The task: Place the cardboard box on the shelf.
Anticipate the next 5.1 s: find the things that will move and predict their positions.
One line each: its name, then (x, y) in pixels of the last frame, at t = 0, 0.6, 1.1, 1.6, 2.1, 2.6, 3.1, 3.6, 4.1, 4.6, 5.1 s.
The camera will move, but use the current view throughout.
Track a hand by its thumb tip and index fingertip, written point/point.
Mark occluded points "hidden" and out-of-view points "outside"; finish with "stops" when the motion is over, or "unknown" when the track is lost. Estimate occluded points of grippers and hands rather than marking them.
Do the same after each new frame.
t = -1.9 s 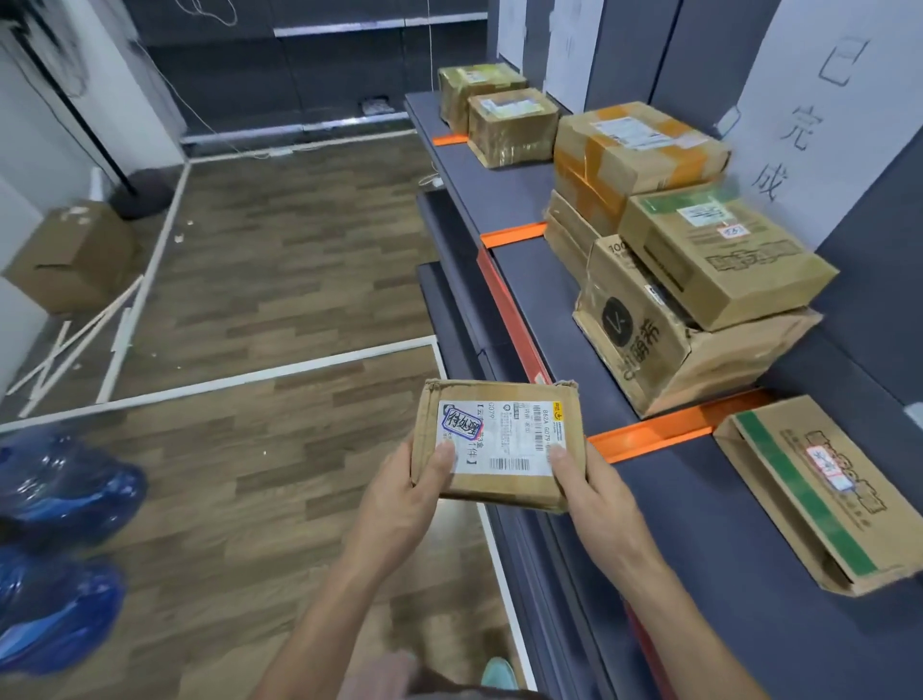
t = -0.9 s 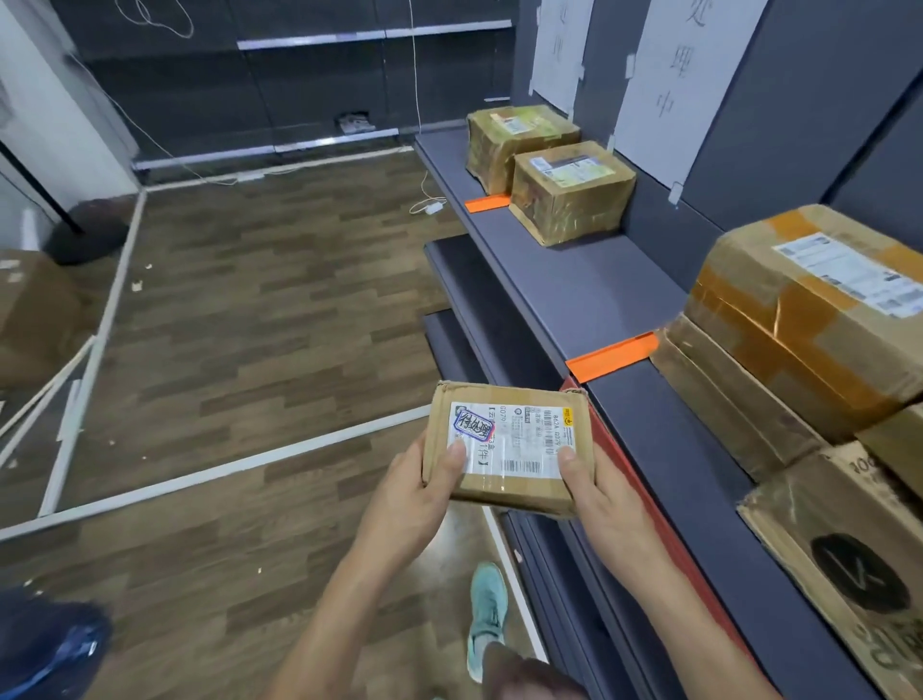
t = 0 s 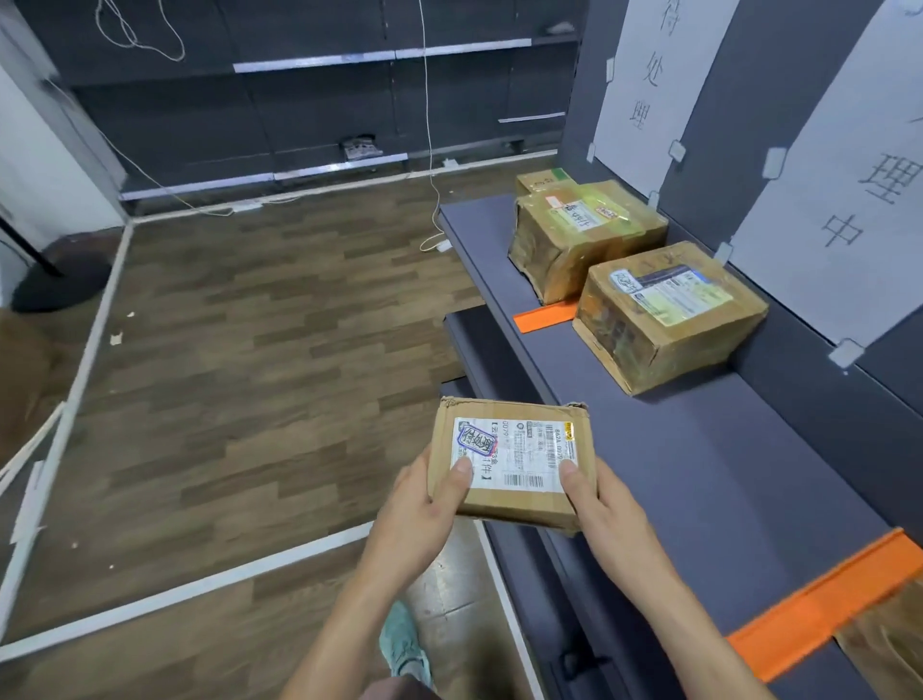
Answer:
small brown cardboard box with white label: (512, 460) (410, 316) (420, 234) (451, 199) (466, 199) (479, 205) (495, 200) (508, 199) stops
left hand: (463, 455)/(471, 447) (368, 299)/(375, 295) (389, 217)/(393, 217) (427, 176)/(431, 179) (449, 169)/(457, 175) (466, 183)/(477, 190) (472, 186)/(495, 163) (484, 186)/(503, 176) (476, 180)/(501, 171) (455, 178)/(482, 164) (442, 199)/(464, 207)
right hand: (567, 463)/(551, 452) (441, 309)/(439, 311) (445, 228)/(444, 236) (459, 191)/(469, 205) (469, 191)/(477, 206) (459, 194)/(508, 195) (472, 205)/(500, 202) (488, 199)/(516, 200) (460, 211)/(486, 200) (457, 217)/(486, 206) (434, 243)/(465, 248)

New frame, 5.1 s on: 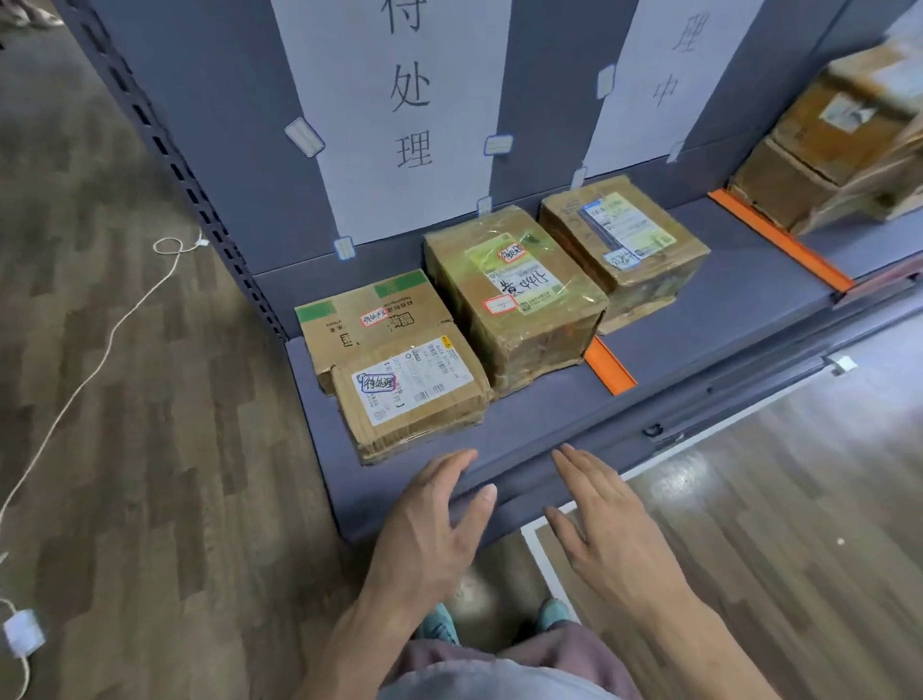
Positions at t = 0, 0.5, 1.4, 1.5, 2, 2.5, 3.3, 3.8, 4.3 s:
left hand: (488, 485)/(476, 448) (694, 491)/(669, 434) outside outside outside outside outside outside outside
right hand: (548, 506)/(554, 448) (759, 535)/(764, 475) outside outside outside outside outside outside outside

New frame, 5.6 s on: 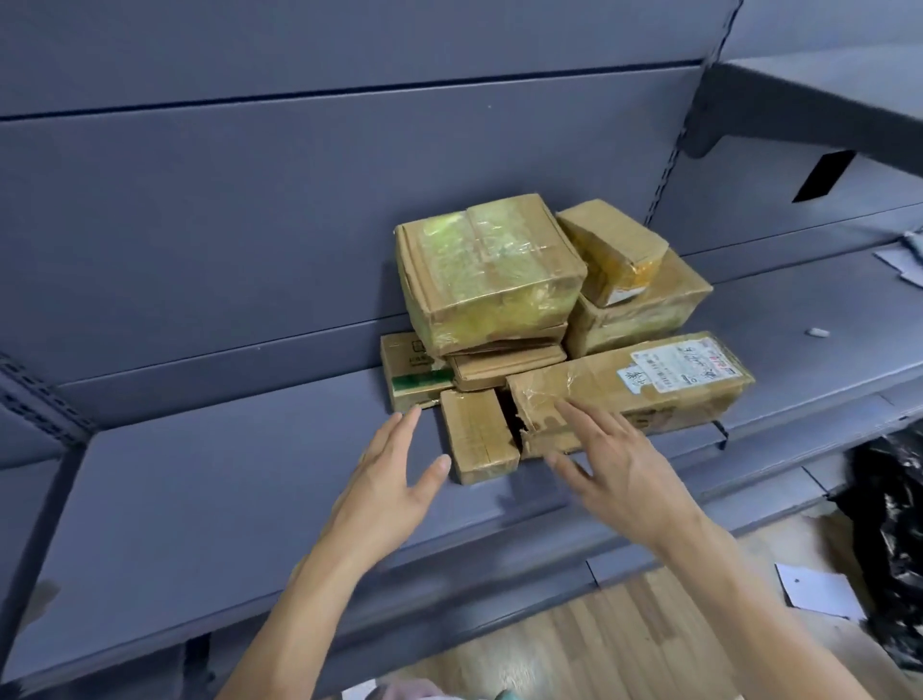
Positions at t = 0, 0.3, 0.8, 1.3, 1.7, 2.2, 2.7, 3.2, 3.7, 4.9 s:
cardboard box wrapped in yellow-green tape: (487, 271) (487, 271) (488, 271) (474, 275) (381, 347) (320, 478) (270, 475) (269, 505) (283, 506) (276, 508)
left hand: (442, 453)/(414, 397) (423, 371)/(394, 329) (444, 273)/(394, 249) (428, 266)/(375, 263) (302, 359)/(271, 339) (237, 486)/(209, 461) (87, 454)/(113, 438) (89, 491)/(162, 496) (156, 520)/(155, 491) (115, 534)/(153, 511)
right hand: (551, 450)/(558, 398) (554, 362)/(573, 312) (523, 276)/(557, 251) (523, 260)/(554, 244) (442, 312)/(466, 298) (361, 442)/(379, 415) (300, 416)/(340, 400) (302, 438)/(326, 446) (307, 487)/(330, 465) (297, 486)/(325, 465)

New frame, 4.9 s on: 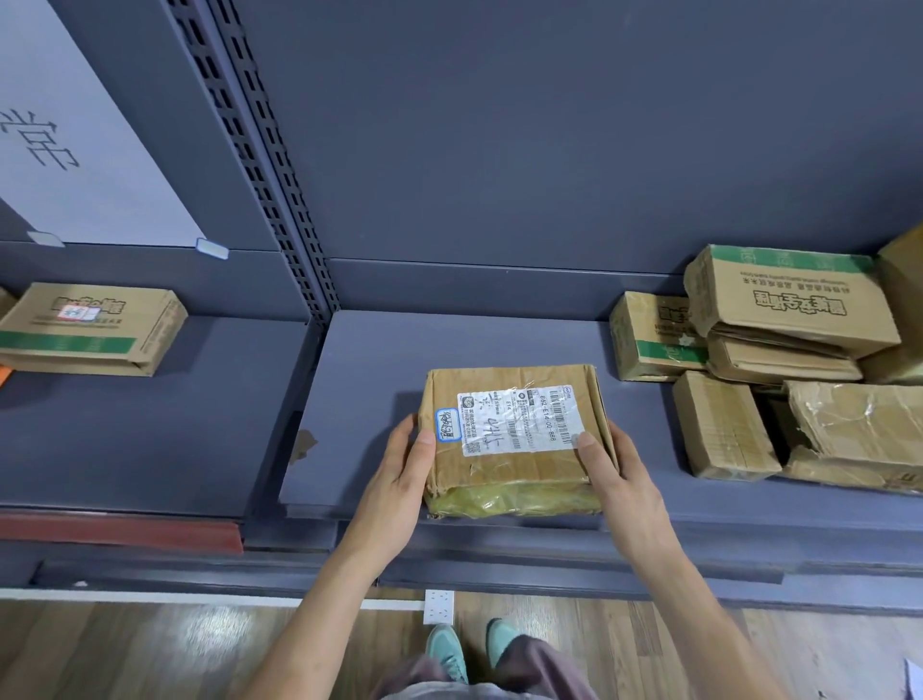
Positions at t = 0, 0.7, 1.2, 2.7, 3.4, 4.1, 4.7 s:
cardboard box wrapped in yellow-green tape: (515, 437) (509, 434) (374, 478) outside outside outside outside
left hand: (423, 421)/(426, 405) (419, 438)/(420, 425) (300, 528)/(271, 494) outside outside outside outside
right hand: (590, 432)/(589, 415) (579, 422)/(573, 405) (439, 429)/(433, 408) outside outside outside outside

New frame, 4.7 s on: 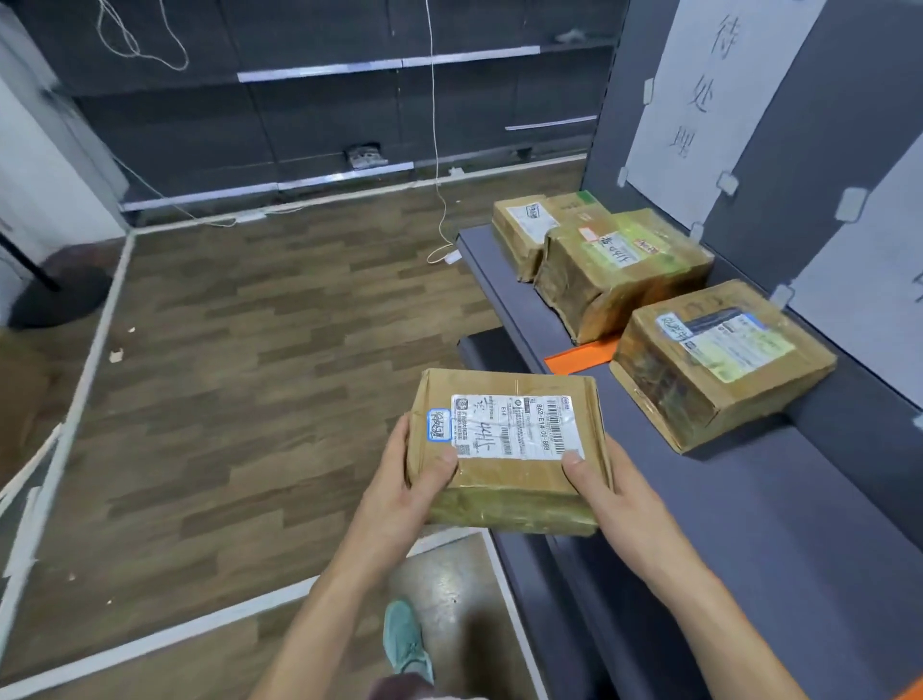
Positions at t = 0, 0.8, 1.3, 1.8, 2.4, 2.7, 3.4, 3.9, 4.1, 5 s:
cardboard box wrapped in yellow-green tape: (511, 447) (448, 276) (464, 209) (497, 191) (565, 178) (583, 179) (603, 201) (603, 201) (606, 210) (607, 202)
left hand: (453, 450)/(423, 406) (392, 231)/(384, 221) (411, 156)/(413, 148) (446, 117)/(463, 112) (515, 100)/(533, 99) (534, 109)/(554, 105) (560, 128)/(579, 123) (561, 138)/(580, 141) (559, 135)/(579, 149) (563, 125)/(579, 144)
right hand: (573, 447)/(573, 418) (469, 249)/(485, 248) (476, 179)/(496, 172) (472, 138)/(510, 158) (548, 123)/(581, 144) (568, 121)/(597, 143) (588, 143)/(616, 153) (572, 149)/(621, 165) (531, 199)/(567, 192) (515, 228)/(534, 208)

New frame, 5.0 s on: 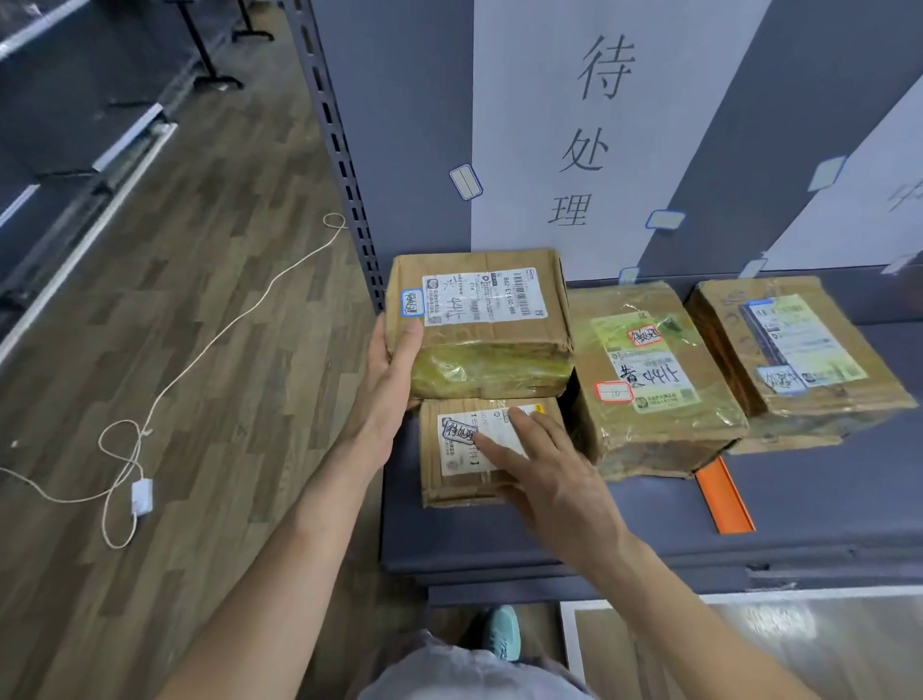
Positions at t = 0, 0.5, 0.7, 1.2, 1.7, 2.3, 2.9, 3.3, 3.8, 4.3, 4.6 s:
left hand: (421, 315)/(402, 302) (404, 321)/(394, 320) (406, 319)/(385, 317) (422, 331)/(379, 323) (448, 389)/(383, 350) (462, 503)/(457, 440) (789, 644)/(780, 545) outside outside outside outside
right hand: (501, 477)/(478, 429) (515, 523)/(489, 476) (508, 512)/(487, 464) (504, 518)/(488, 455) (476, 515)/(488, 439) (535, 539)/(553, 482) (872, 695)/(901, 611) outside outside outside outside

